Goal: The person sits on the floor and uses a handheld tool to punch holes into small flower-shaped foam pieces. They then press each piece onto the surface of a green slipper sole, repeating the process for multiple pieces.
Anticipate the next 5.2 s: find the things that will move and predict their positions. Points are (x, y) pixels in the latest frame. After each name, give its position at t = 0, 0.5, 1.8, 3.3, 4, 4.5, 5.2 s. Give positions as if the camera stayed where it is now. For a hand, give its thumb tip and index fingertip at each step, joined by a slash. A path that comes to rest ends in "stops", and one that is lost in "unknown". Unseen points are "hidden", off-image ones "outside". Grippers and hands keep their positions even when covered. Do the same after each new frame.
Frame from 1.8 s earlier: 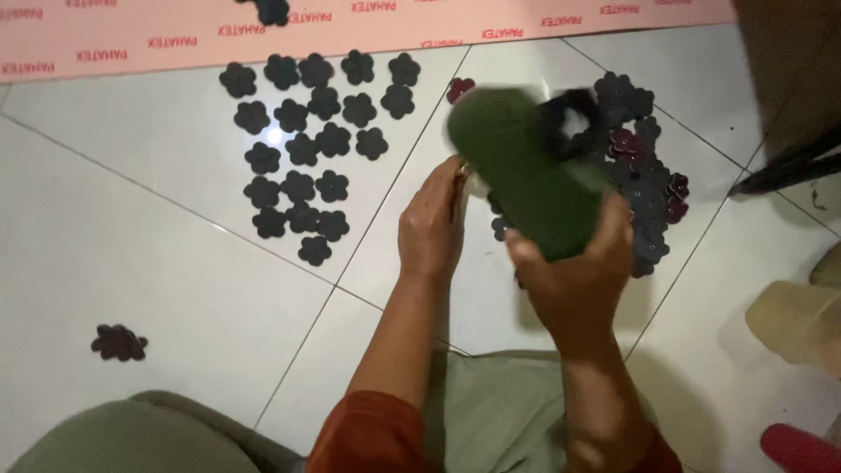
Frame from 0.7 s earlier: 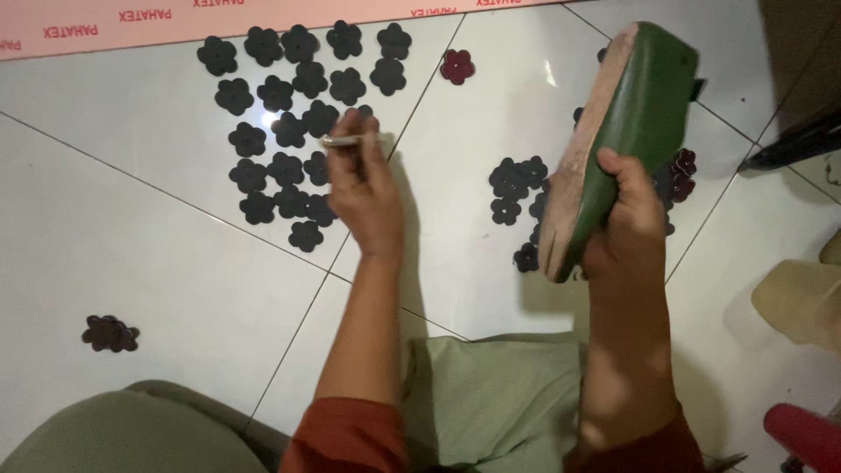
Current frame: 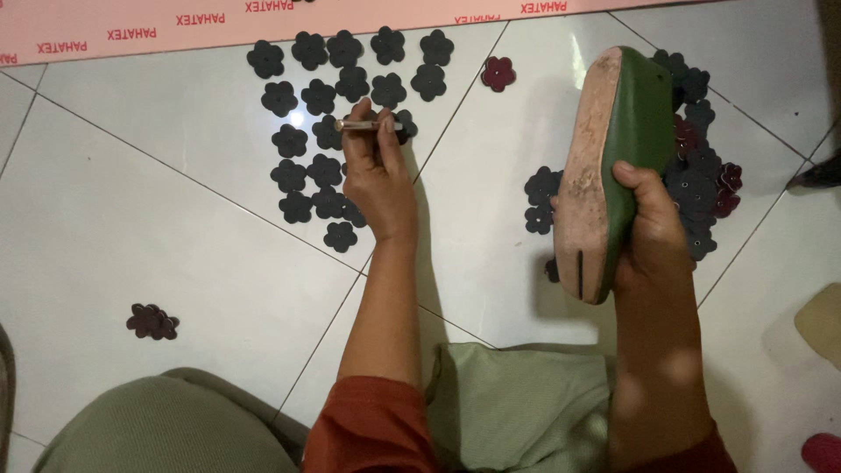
green shoe last: (611, 164) (622, 161) (650, 133) (732, 160) (669, 161) (663, 159) (654, 167)
metal hole punch: (367, 125) (390, 115) (503, 119) (549, 165) (342, 183) (347, 171) (353, 168)
left hand: (388, 100)/(367, 70) (405, 91)/(386, 65) (508, 128)/(503, 104) (561, 181)/(557, 159) (359, 178)/(347, 163) (364, 167)/(354, 152) (372, 168)/(361, 153)
right hand: (625, 174)/(601, 159) (634, 164)/(612, 152) (645, 175)/(629, 137) (695, 181)/(714, 165) (652, 173)/(636, 166) (647, 171)/(630, 167) (643, 177)/(624, 170)

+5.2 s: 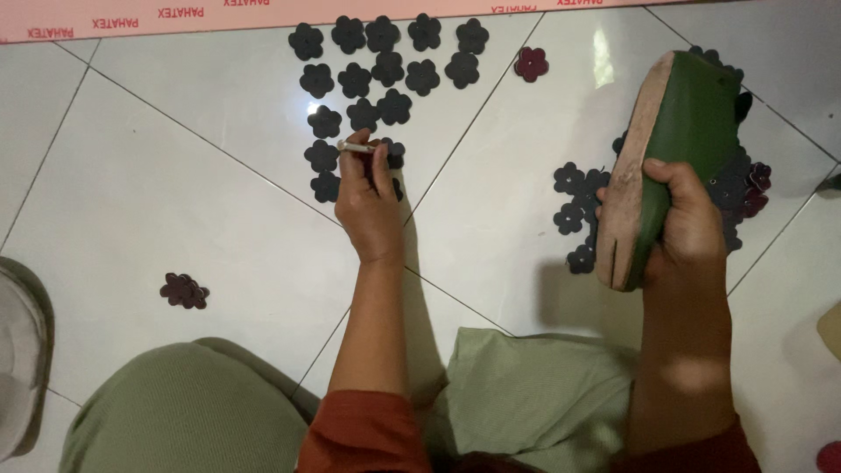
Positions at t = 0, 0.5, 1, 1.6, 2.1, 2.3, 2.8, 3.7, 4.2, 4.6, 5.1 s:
green shoe last: (664, 158) (678, 144) (573, 162) (610, 148) (713, 150) (690, 146) (668, 150) (660, 150) (650, 153) (672, 136) (660, 154)
metal hole punch: (361, 148) (461, 144) (496, 153) (539, 165) (427, 192) (354, 207) (336, 209) (345, 207) (362, 193) (514, 167) (534, 168)
left hand: (381, 149)/(370, 134) (463, 159)/(460, 132) (530, 173)/(531, 155) (530, 177)/(532, 153) (452, 194)/(447, 179) (372, 204)/(368, 192) (358, 203)/(347, 191) (365, 200)/(357, 190) (379, 192)/(374, 186) (513, 180)/(507, 163) (530, 178)/(524, 166)
right hand: (653, 166)/(634, 161) (635, 180)/(670, 155) (576, 234)/(635, 165) (580, 217)/(654, 162) (655, 193)/(713, 158) (634, 190)/(686, 153) (618, 189)/(662, 150) (615, 191)/(649, 160) (598, 194)/(640, 151) (600, 213)/(700, 158) (599, 227)/(703, 175)

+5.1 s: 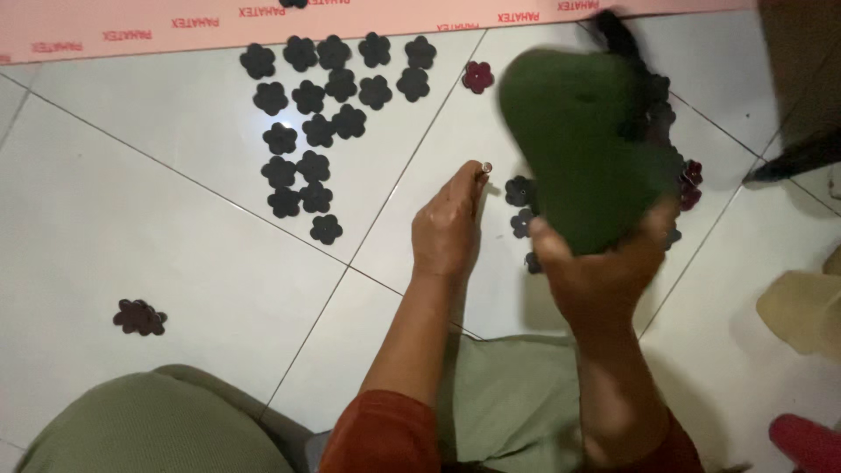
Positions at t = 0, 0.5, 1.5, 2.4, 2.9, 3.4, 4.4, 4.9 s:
green shoe last: (585, 151) (584, 146) (583, 154) (569, 159) (567, 160) (562, 163) (549, 163) (520, 155)
metal hole punch: (485, 171) (479, 169) (379, 194) (275, 239) (277, 239) (279, 238) (324, 222) (445, 190)
black foam flower: (326, 229) (326, 229) (326, 229) (326, 229) (326, 229) (326, 229) (345, 217) hidden
left hand: (482, 181)/(475, 170) (480, 177)/(474, 164) (399, 197)/(396, 188) (296, 230)/(288, 224) (300, 230)/(291, 223) (301, 230)/(291, 223) (335, 218)/(331, 209) (446, 195)/(442, 183)
right hand: (541, 220)/(621, 167) (551, 209)/(611, 158) (554, 202)/(583, 159) (540, 202)/(563, 161) (537, 206)/(570, 163) (535, 207)/(554, 167) (529, 215)/(555, 170) (499, 229)/(536, 184)

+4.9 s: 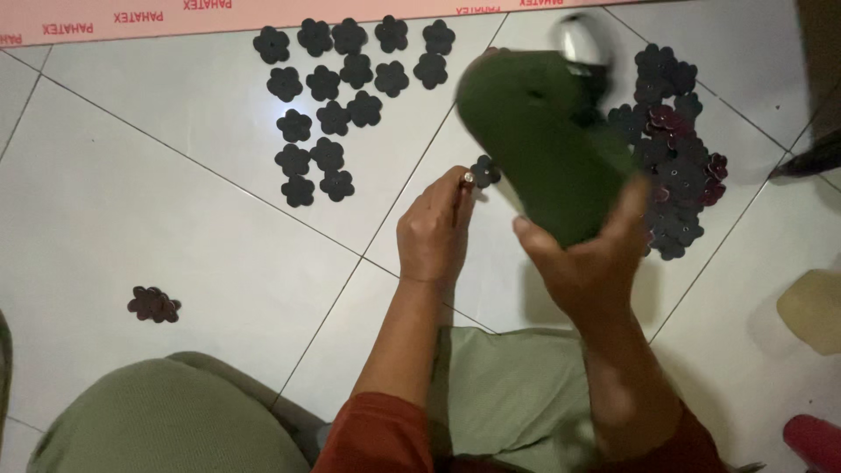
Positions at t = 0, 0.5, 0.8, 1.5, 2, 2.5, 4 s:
green shoe last: (549, 145) (539, 156) (489, 172) (608, 128) (664, 146) (608, 160) (587, 171)
metal hole punch: (468, 180) (475, 173) (483, 172) (503, 170) (342, 191) (393, 186) (428, 169)
black foam flower: (485, 171) (485, 171) (492, 169) (511, 165) (520, 141) stops
black foam flower: (336, 185) (336, 185) (336, 185) (336, 185) (335, 185) (396, 178) (465, 171)
left hand: (468, 185)/(465, 173) (472, 187)/(465, 169) (467, 193)/(462, 184) (507, 171)/(502, 149) (363, 182)/(359, 175) (411, 186)/(403, 184) (453, 159)/(447, 150)
right hand: (524, 220)/(565, 174) (524, 230)/(575, 169) (516, 238)/(545, 172) (572, 207)/(627, 155) (637, 172)/(642, 153) (631, 158)/(596, 146) (604, 166)/(565, 158)

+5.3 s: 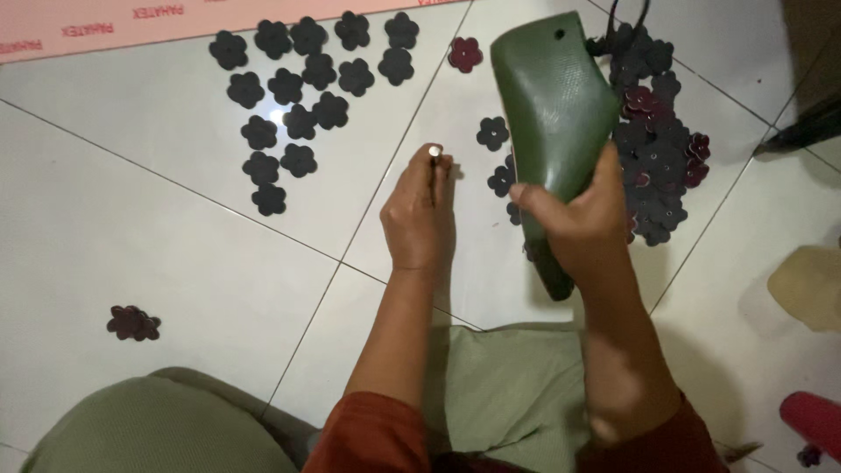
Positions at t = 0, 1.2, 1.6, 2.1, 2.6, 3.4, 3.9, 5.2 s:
green shoe last: (555, 131) (572, 114) (639, 121) (616, 124) (604, 129) (595, 136) (590, 133) (479, 150)
metal hole punch: (435, 155) (460, 150) (388, 147) (389, 159) (376, 166) (390, 168) (400, 166) (421, 164)
black foam flower: (298, 160) (298, 160) (298, 160) (392, 161) (418, 169) (420, 169) (420, 169) hidden
left hand: (442, 162)/(436, 146) (465, 147)/(458, 130) (408, 140)/(398, 131) (400, 162)/(389, 165) (399, 161)/(395, 155) (415, 165)/(407, 159) (419, 166)/(410, 155) (425, 172)/(418, 164)
right hand: (525, 190)/(562, 135) (532, 198)/(590, 127) (596, 168)/(632, 126) (572, 168)/(600, 131) (567, 171)/(584, 136) (564, 172)/(574, 144) (556, 177)/(572, 143) (491, 225)/(534, 149)

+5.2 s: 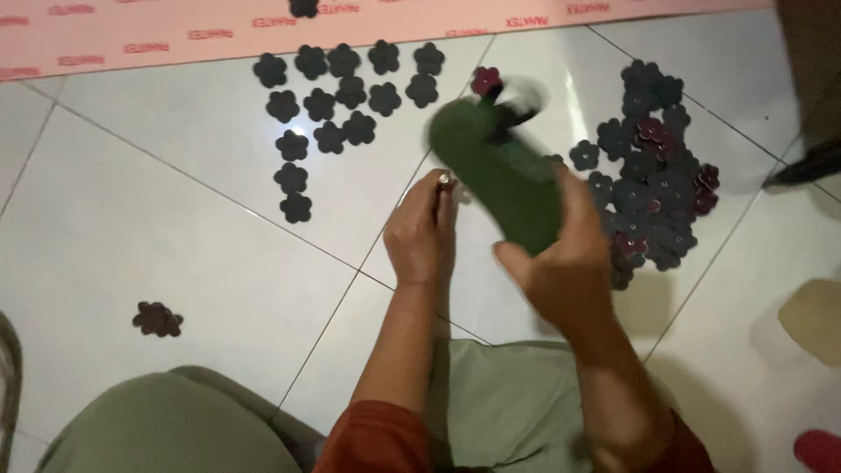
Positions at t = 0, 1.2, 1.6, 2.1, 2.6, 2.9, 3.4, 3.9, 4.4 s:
green shoe last: (502, 171) (649, 155) (642, 157) (634, 162) (633, 166) (632, 166) (631, 167) (576, 151) (540, 173)
metal hole punch: (445, 181) (437, 195) (412, 182) (412, 182) (418, 185) (421, 186) (423, 187) (443, 181) (448, 182)
black foam flower: (359, 127) (439, 179) (443, 182) (450, 187) (450, 187) (450, 187) (450, 187) hidden hidden
left hand: (448, 189)/(442, 182) (449, 203)/(443, 183) (434, 182)/(427, 168) (431, 181)/(428, 169) (439, 183)/(434, 172) (441, 184)/(437, 174) (445, 186)/(440, 175) (448, 187)/(447, 171) (449, 187)/(447, 172)
right hand: (510, 239)/(552, 172) (609, 193)/(637, 162) (605, 196)/(633, 164) (603, 199)/(623, 169) (604, 201)/(618, 172) (602, 201)/(616, 171) (600, 202)/(616, 174) (550, 230)/(612, 166) (524, 254)/(580, 182)

